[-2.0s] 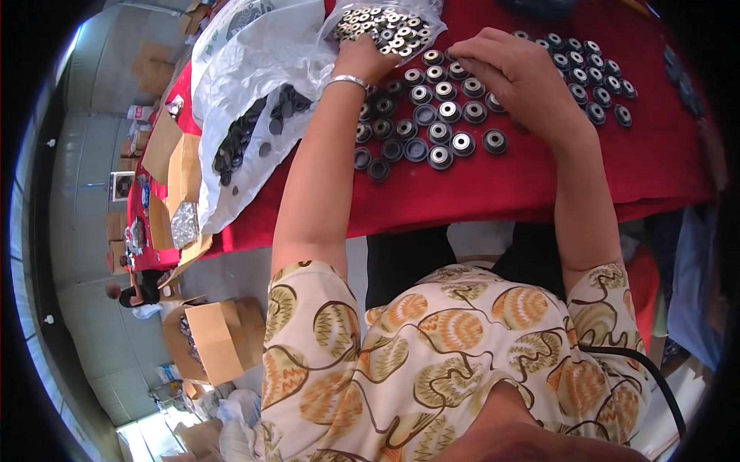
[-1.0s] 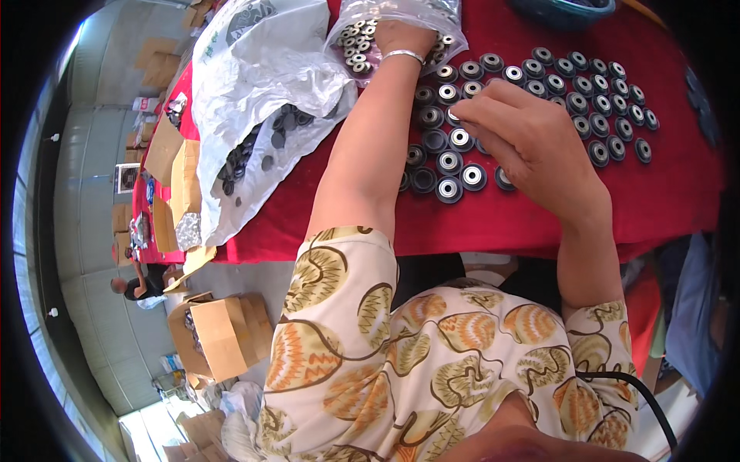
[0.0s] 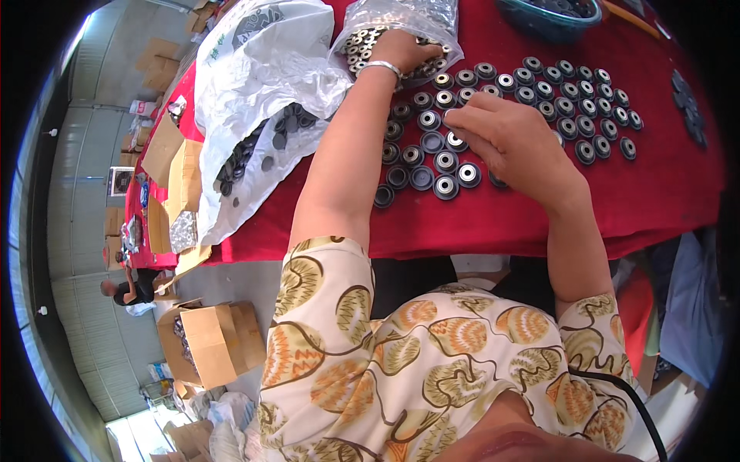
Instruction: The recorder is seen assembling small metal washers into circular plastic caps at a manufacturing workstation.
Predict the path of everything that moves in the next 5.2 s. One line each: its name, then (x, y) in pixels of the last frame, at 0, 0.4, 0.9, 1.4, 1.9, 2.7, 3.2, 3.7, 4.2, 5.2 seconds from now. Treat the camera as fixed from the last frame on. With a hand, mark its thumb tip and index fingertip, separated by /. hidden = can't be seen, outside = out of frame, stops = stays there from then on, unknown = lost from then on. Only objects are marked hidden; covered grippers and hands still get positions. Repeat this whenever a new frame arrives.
handful of metal washers: hidden (393, 54) (382, 130) (350, 182) (371, 205) (377, 215) (377, 210) (379, 216) (350, 210) (372, 221)
small metal washer: hidden hidden (386, 147) (429, 139) (435, 128) (429, 142) hidden hidden hidden hidden
left hand: (439, 50)/(413, 47) (400, 24)/(403, 35) (372, 83)/(390, 94) (330, 154)/(345, 154) (360, 178)/(380, 177) (368, 186)/(387, 182) (367, 178)/(386, 182) (362, 180)/(391, 183) (331, 181)/(351, 175) (340, 191)/(374, 183)
right hand: (467, 133)/(457, 121) (471, 129)/(458, 114) (408, 167)/(390, 148) (434, 148)/(433, 141) (438, 124)/(450, 119) (429, 134)/(431, 128) (410, 160)/(418, 154) (418, 163)/(424, 156) (431, 168)/(430, 155) (450, 182)/(450, 167)

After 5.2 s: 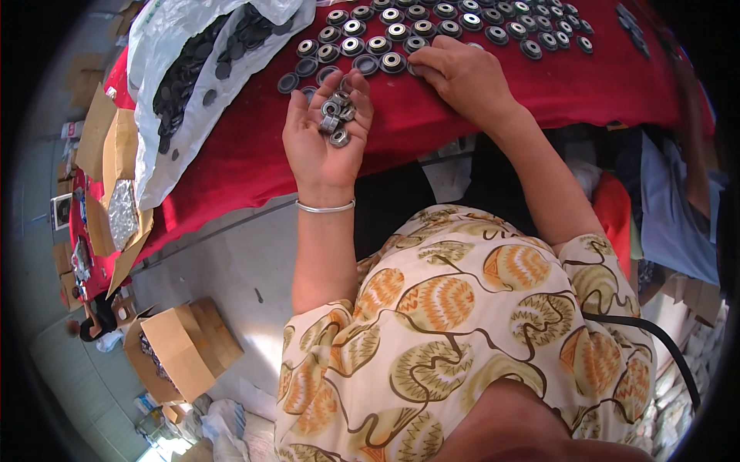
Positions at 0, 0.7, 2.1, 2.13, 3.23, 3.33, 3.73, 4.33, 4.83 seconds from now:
handful of metal washers: (336, 118) (336, 119) (292, 123) (296, 122) (286, 136) (281, 135) (280, 129) (301, 129) (309, 124)
small metal washer: (347, 113) (347, 111) (362, 68) (363, 66) hidden hidden hidden hidden hidden
small metal washer: hidden (333, 93) (291, 101) (295, 99) (334, 75) (328, 76) stops
small metal washer: hidden hidden hidden hidden hidden hidden (291, 142) (312, 142) (318, 141)
left hand: (296, 91)/(337, 73) (271, 107)/(323, 66) (237, 124)/(271, 80) (241, 122)/(276, 78) (233, 133)/(258, 94) (230, 132)/(256, 95) (230, 128)/(255, 91) (255, 116)/(290, 88) (261, 118)/(294, 89)
right hand: (418, 68)/(415, 56) (356, 113)/(354, 100) (367, 77)/(373, 76) (370, 75)/(376, 74) (352, 74)/(347, 65) (353, 76)/(347, 66) (351, 87)/(326, 74) (322, 150)/(308, 135) (332, 148)/(322, 139)

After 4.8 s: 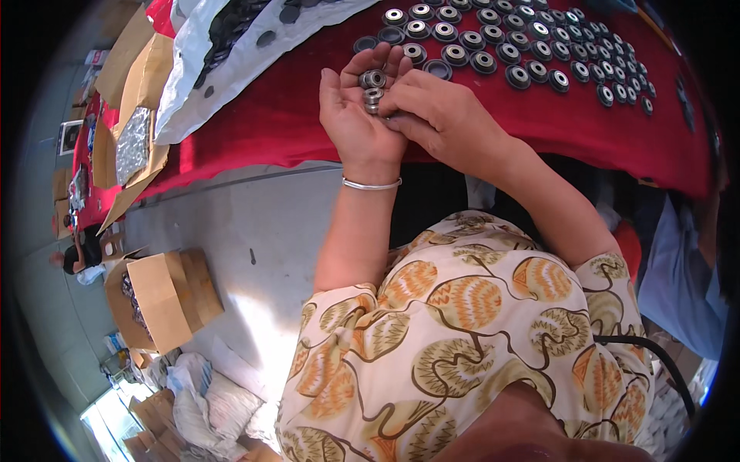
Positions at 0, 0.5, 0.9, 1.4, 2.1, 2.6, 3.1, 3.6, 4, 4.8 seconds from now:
handful of metal washers: (372, 91) (348, 83) (342, 84) (345, 84) (330, 98) (322, 93) (319, 93) (344, 97) (322, 109) (324, 105)
small metal washer: (383, 111) (433, 61) (433, 69) (426, 73) (434, 72) (434, 72) (434, 72) (434, 72) (434, 72) hidden
small metal washer: hidden hidden hidden hidden (328, 82) (319, 78) (316, 80) (340, 76) (368, 18) (364, 46)
small metal washer: hidden hidden hidden hidden hidden (322, 94) (320, 94) (344, 92) (321, 102) (323, 99)
left hand: (323, 71)/(368, 52) (296, 69)/(336, 47) (291, 72)/(328, 49) (291, 71)/(330, 44) (277, 85)/(320, 50) (268, 88)/(306, 52) (267, 87)/(305, 52) (282, 79)/(333, 41) (270, 87)/(309, 53) (269, 91)/(306, 56)
right hand: (395, 121)/(388, 110) (433, 65)/(430, 45) (436, 73)/(427, 51) (429, 74)/(424, 60) (405, 23)/(403, 7) (391, 36)/(391, 22) (385, 36)/(383, 24) (353, 79)/(340, 68) (371, 23)/(373, 13) (386, 48)/(364, 34)

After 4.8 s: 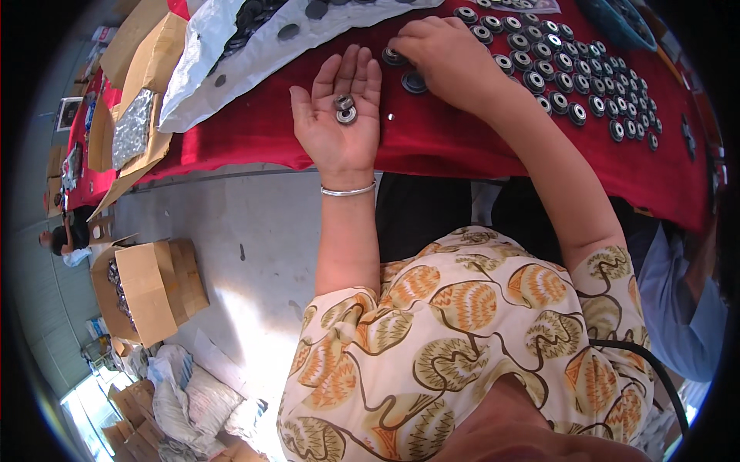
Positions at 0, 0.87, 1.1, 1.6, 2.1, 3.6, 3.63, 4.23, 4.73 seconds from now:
handful of metal washers: (346, 110) (366, 114) (337, 113) (341, 112) (334, 105) hidden hidden hidden hidden
small metal washer: (345, 103) (378, 85) (417, 57) (410, 77) (401, 75) hidden hidden hidden hidden
large batch of dark caps with washers: (605, 89) (605, 89) (605, 89) (605, 89) (605, 89) (623, 91) stops
left hand: (289, 88)/(334, 56) (301, 81)/(360, 48) (277, 92)/(323, 53) (280, 91)/(327, 54) (273, 84)/(321, 48) (551, 41)/(541, 11) (555, 46)/(547, 15) (569, 75)/(569, 39) (607, 98)/(605, 61)
right hand: (415, 58)/(394, 41) (386, 93)/(374, 70) (428, 60)/(422, 40) (419, 82)/(413, 68) (406, 108)/(405, 72) (628, 133)/(636, 123) (624, 130)/(633, 120) (589, 76)/(595, 57) (619, 92)/(620, 75)

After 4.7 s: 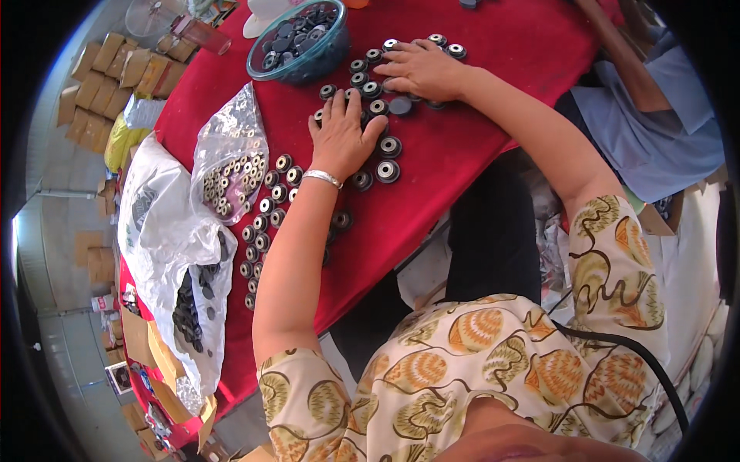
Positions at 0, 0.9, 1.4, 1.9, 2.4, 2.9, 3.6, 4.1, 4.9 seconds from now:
large batch of dark caps with washers: (385, 87) (417, 57) (426, 55) (435, 49) (466, 36) (478, 25) (482, 18) stops
batch of dark caps with washers: (281, 219) (281, 219) (281, 219) (281, 219) (281, 219) (281, 219) (281, 219) (281, 215) (354, 116)
dark round plastic cap: (400, 106) (400, 106) (460, 59) hidden hidden hidden hidden hidden hidden
left hand: (386, 116)/(354, 87) (371, 82)/(351, 59) (352, 87)/(334, 73) (379, 68)/(358, 52) (422, 36)/(412, 19) (442, 6)/outside (193, 185)/(227, 171) (253, 208)/(252, 194) (337, 118)/(337, 106)
right hand: (393, 87)/(380, 69) (451, 48)/(442, 34) (470, 57)/(462, 49) (439, 92)/(426, 75) (436, 85)/(420, 67) (457, 61)/(443, 43) (365, 174)/(337, 153) (305, 262)/(281, 244) (357, 169)/(338, 158)

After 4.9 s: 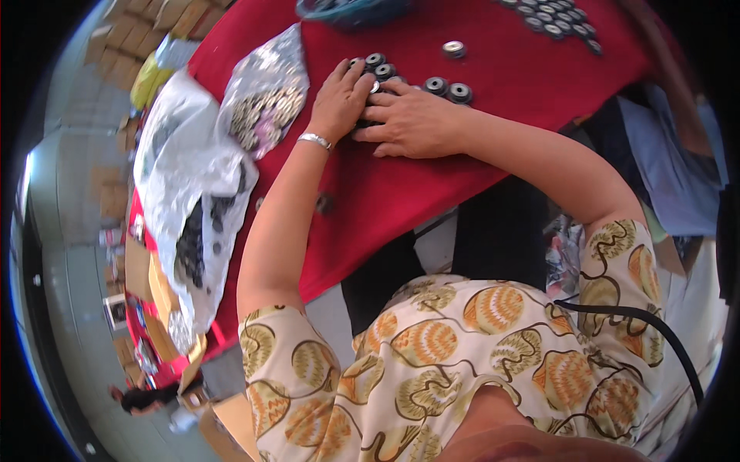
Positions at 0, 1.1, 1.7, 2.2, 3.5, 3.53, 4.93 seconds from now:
large batch of dark caps with washers: (555, 17) (555, 17) (533, 0) outside (539, 14) stops
batch of dark caps with washers: (382, 90) (488, 42) (497, 25) (517, 16) (528, 30) stops
small batch of dark caps with washers: hidden hidden (254, 242) (254, 242) (284, 233) (283, 235) hidden
left hand: (363, 88)/(365, 75) (460, 16)/outside (499, 40)/(474, 2) (517, 29)/outside (282, 247)/(256, 225) (283, 245)/(256, 222) unknown
right hand: (375, 149)/(357, 134) (510, 75)/(509, 33) (524, 61)/(537, 25) (545, 48)/(552, 18) (480, 59)/(463, 42) (471, 71)/(453, 53) (500, 142)/(501, 124)

